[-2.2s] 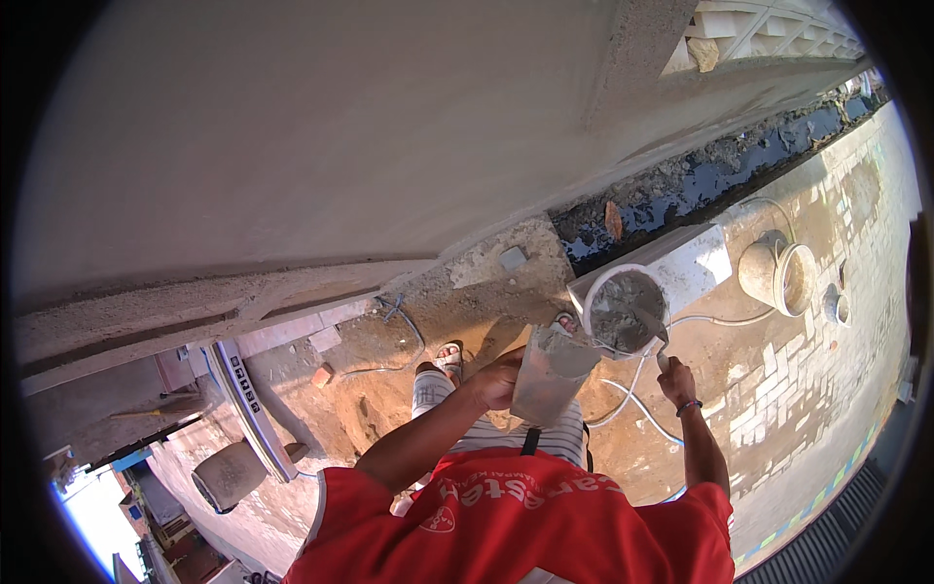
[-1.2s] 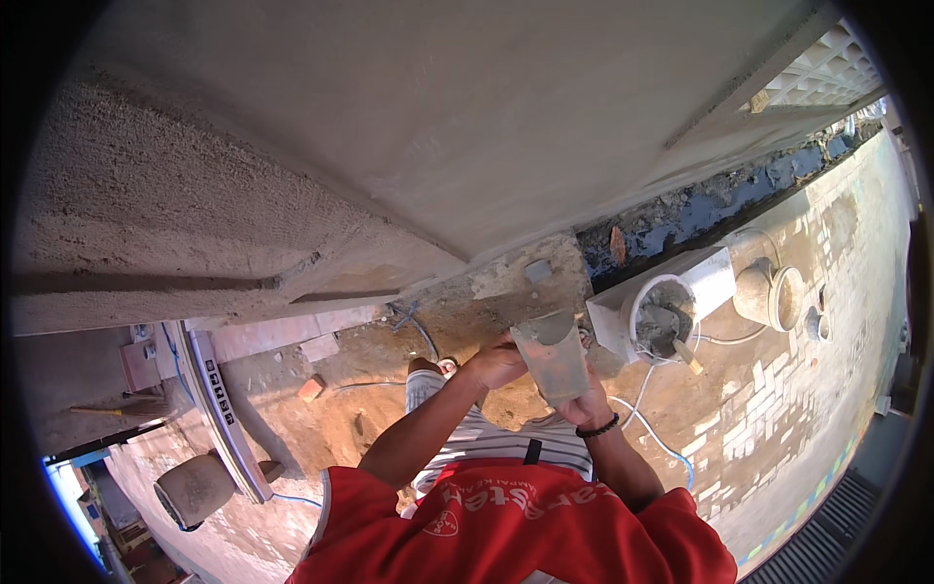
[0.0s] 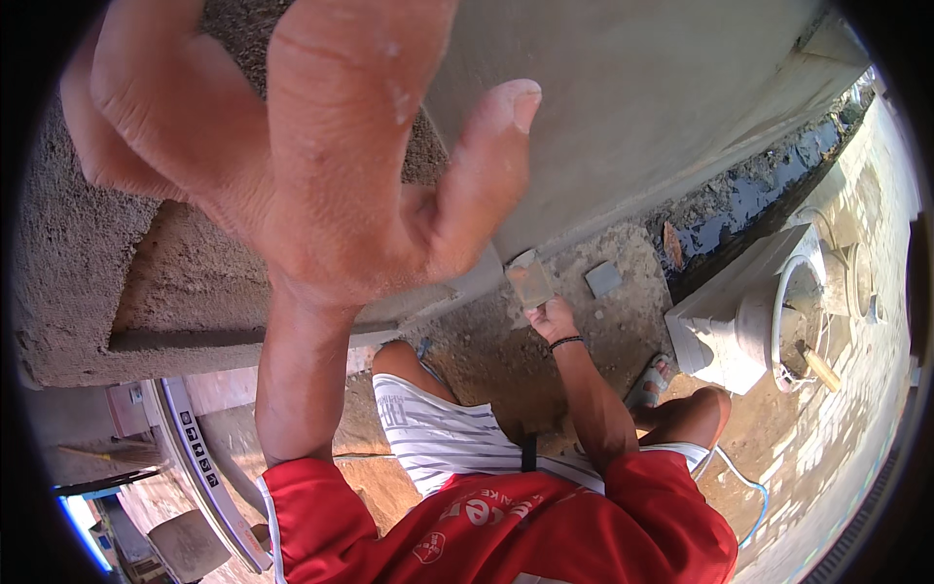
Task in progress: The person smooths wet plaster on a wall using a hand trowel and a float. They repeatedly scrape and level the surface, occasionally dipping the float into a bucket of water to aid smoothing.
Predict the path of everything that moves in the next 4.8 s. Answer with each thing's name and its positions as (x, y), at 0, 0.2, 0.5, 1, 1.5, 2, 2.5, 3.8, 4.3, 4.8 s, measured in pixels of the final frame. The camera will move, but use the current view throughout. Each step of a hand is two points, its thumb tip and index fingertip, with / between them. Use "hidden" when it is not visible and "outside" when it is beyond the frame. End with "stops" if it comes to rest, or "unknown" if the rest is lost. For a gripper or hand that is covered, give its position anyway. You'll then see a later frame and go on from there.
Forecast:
rectangular plastering float: (530, 279) (523, 278) (525, 267) (537, 274) (550, 283) (537, 279) (545, 265) (565, 265) (579, 267) (593, 268)
left hand: (498, 64)/outside (514, 75)/outside (491, 44)/outside (446, 47)/outside (482, 47)/outside (535, 94)/outside (496, 68)/outside (526, 86)/outside (483, 74)/outside (507, 87)/outside
right hand: (539, 292)/(535, 282) (538, 285)/(534, 279) (535, 272)/(528, 271) (542, 239)/(534, 245) (568, 294)/(563, 292) (543, 279)/(535, 280) (550, 266)/(533, 274) (564, 264)/(553, 269) (579, 237)/(567, 242) (580, 265)/(568, 272)

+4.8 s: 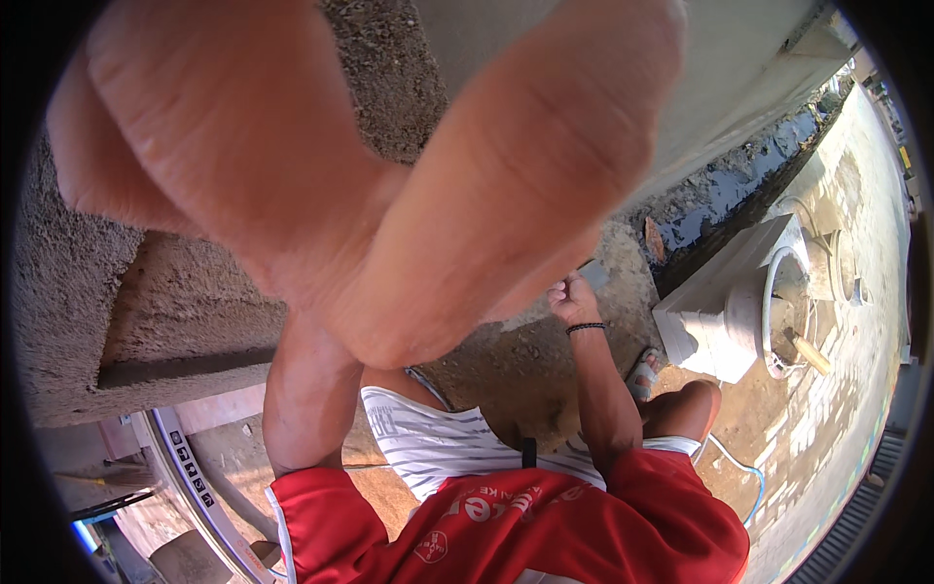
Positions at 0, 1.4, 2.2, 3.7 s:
rectangular plastering float: (579, 267) (539, 280) (540, 243) (533, 246)
left hand: (552, 98)/outside (547, 90)/outside (514, 52)/outside (569, 155)/(586, 51)
right hand: (566, 264)/(554, 272) (540, 275)/(531, 281) (560, 222)/(548, 227) (550, 251)/(538, 259)

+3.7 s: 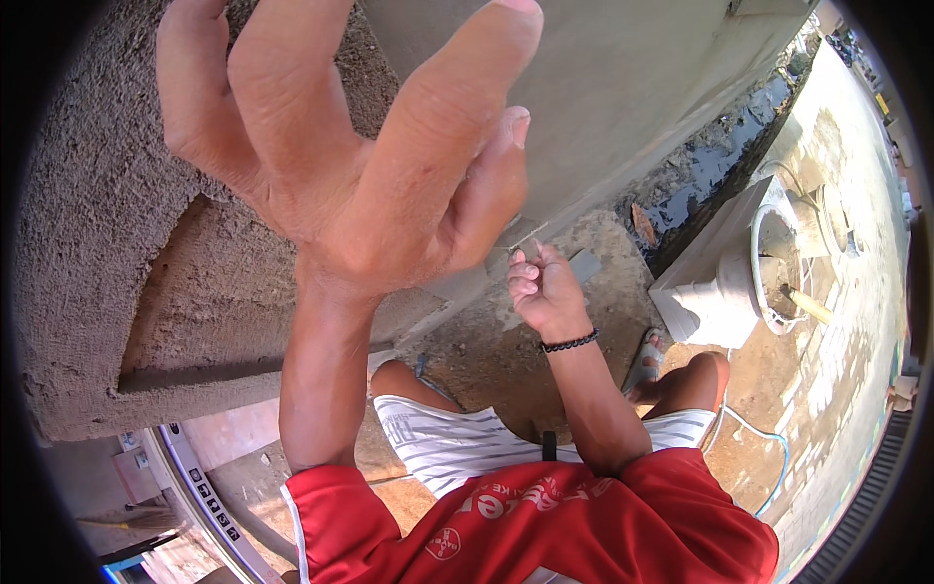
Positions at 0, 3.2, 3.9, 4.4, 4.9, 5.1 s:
rectangular plastering float: (521, 239) (599, 246) (544, 221) (580, 244) (544, 245) (542, 244)
right hand: (537, 242)/(527, 250) (606, 248)/(595, 248) (554, 223)/(549, 227) (598, 259)/(594, 260) (542, 259)/(547, 259) (538, 257)/(544, 254)

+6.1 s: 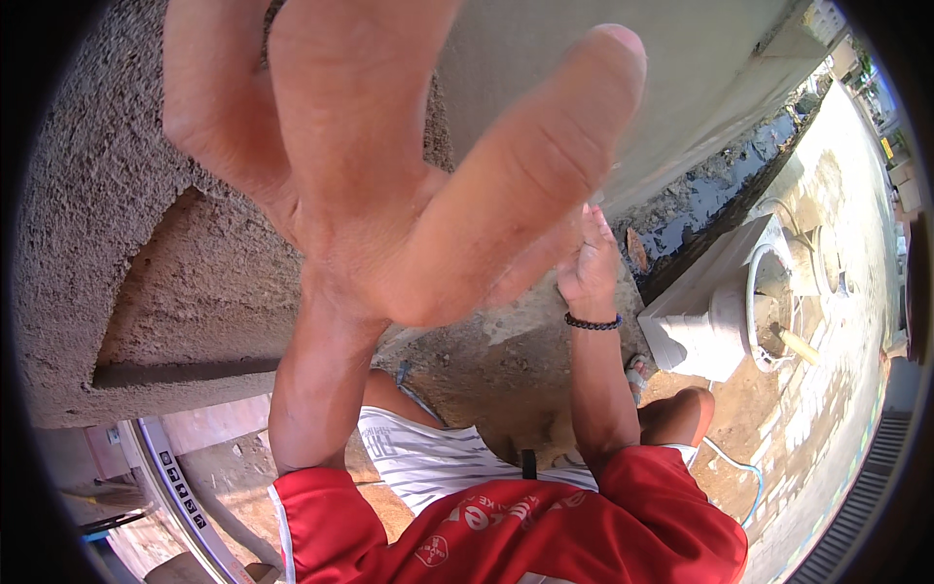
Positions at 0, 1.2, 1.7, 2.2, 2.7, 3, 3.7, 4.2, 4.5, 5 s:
rectangular plastering float: (591, 201) (558, 247) (552, 236) (610, 231) (554, 241) (562, 223) (578, 239) (603, 225) (571, 217) (612, 227)
left hand: (533, 131)/(595, 57) (410, 150)/(311, 221) (361, 141)/(266, 170) (401, 130)/(298, 101) (389, 169)/(310, 157) (352, 179)/(289, 165) (353, 183)/(253, 183) (366, 164)/(256, 31) (230, 180)/(207, 206) (265, 114)/(365, 53)
right hand: (587, 200)/(585, 203) (563, 253)/(566, 250) (554, 239)/(556, 235) (614, 240)/(617, 232) (557, 246)/(563, 241) (567, 231)/(574, 226) (587, 247)/(587, 237) (599, 233)/(610, 226) (570, 224)/(587, 222) (610, 232)/(616, 226)

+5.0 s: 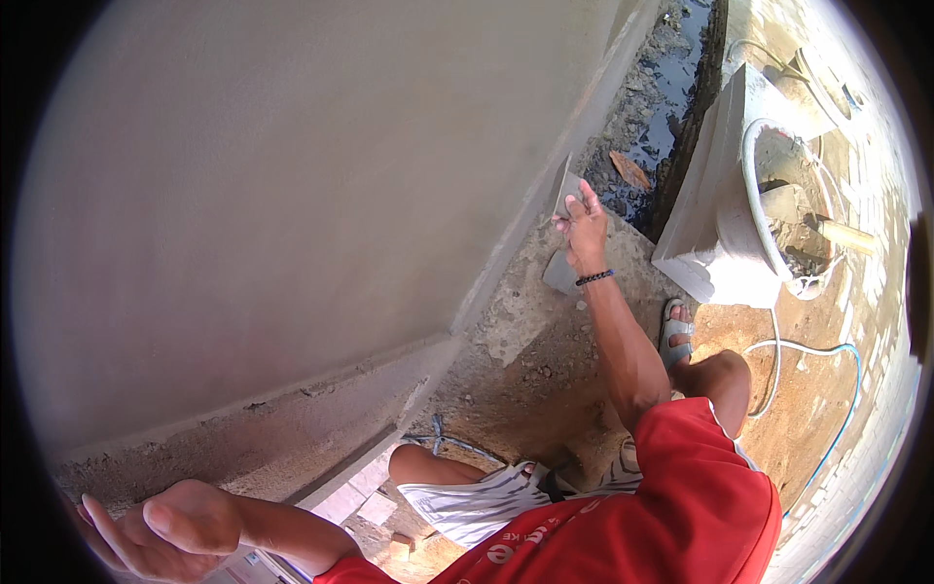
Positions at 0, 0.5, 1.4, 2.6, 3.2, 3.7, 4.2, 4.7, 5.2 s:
rectangular plastering float: (569, 190) (538, 192) (530, 225) (518, 224) (552, 227) (522, 216) (531, 221) (483, 201) (519, 208)
left hand: (128, 505)/(116, 492) (128, 515)/(106, 504) (130, 506)/(114, 488) (108, 507)/(108, 496) (127, 494)/(123, 473) (110, 501)/(100, 489) (115, 500)/(98, 469) (121, 505)/(110, 485) (129, 512)/(119, 499)
right hand: (567, 199)/(575, 185) (540, 199)/(550, 185) (538, 235)/(544, 216) (522, 234)/(534, 220) (556, 244)/(560, 223) (524, 224)/(535, 210) (544, 232)/(544, 207) (493, 218)/(512, 190) (522, 220)/(535, 204)

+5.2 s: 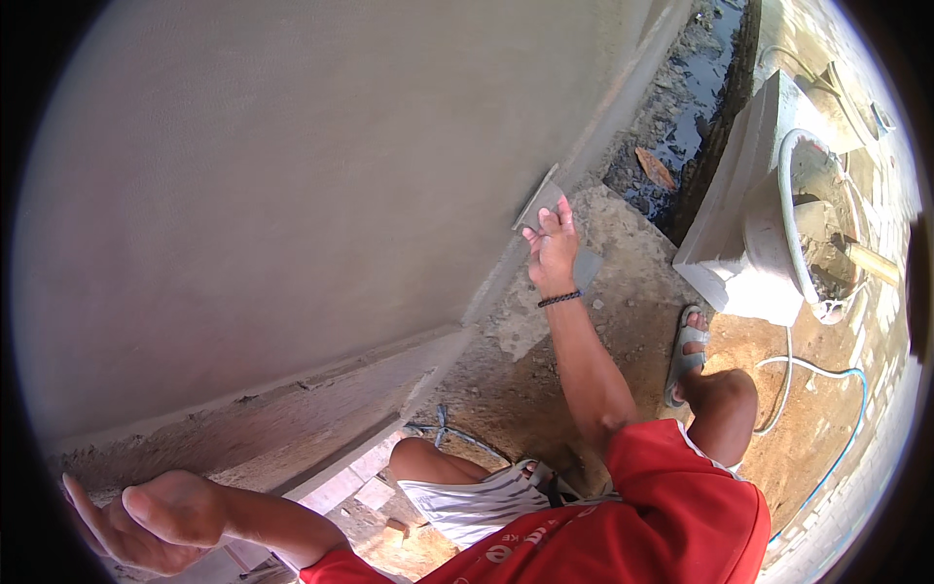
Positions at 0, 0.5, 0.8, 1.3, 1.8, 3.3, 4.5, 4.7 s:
rectangular plastering float: (540, 200) (581, 178) (565, 171) (470, 225) (534, 169) (516, 216) (518, 262) (523, 258)
left hand: (118, 500)/(106, 490) (104, 489)/(90, 474) (112, 486)/(92, 471) (102, 481)/(69, 442) (113, 485)/(64, 449) unknown
right hand: (543, 212)/(556, 197) (588, 191)/(597, 176) (568, 181)/(579, 170) (502, 238)/(518, 194) (541, 185)/(560, 161) (515, 265)/(535, 193) (524, 279)/(536, 261) (524, 273)/(540, 253)

